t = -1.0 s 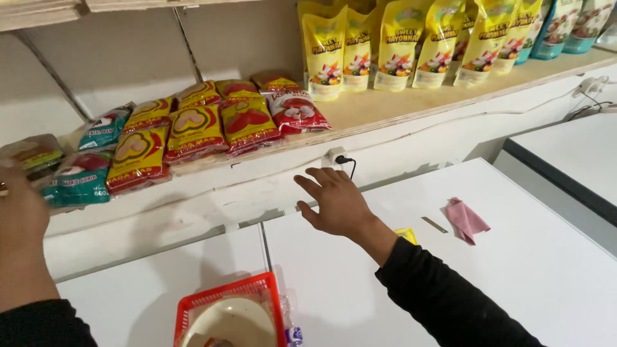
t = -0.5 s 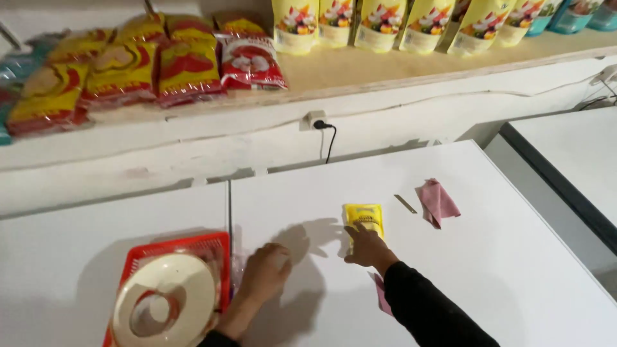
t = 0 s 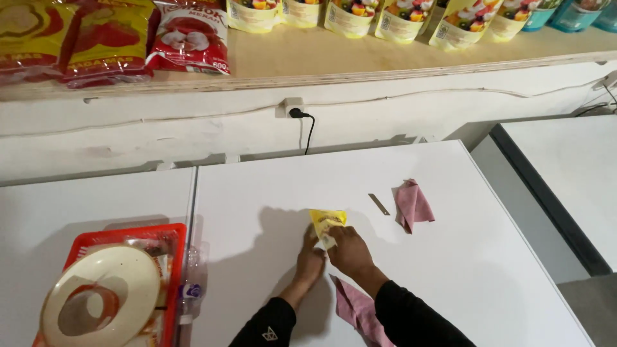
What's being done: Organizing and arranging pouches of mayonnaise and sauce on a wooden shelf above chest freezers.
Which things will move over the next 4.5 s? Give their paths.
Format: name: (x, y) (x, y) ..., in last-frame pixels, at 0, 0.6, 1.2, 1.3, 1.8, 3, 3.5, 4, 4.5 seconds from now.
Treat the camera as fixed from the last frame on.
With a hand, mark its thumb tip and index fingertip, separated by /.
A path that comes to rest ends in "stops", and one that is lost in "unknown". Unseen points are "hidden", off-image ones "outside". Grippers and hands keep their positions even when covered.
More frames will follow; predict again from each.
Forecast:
yellow sweet mayonnaise pouch: (327, 227) (318, 141) (246, 33) (246, 2) outside outside outside stops
left hand: (321, 249)/(308, 230) (313, 139)/(270, 115) outside/(229, 9) outside outside (274, 41)/outside (289, 222)/(286, 218) (275, 286)/(261, 262) (268, 286)/(256, 264)
right hand: (335, 248)/(329, 230) (343, 176)/(341, 141) (280, 130)/(331, 50) (270, 118)/(327, 17) (271, 31)/outside (289, 19)/outside (288, 229)/(284, 193) (300, 280)/(311, 251) (300, 276)/(311, 247)

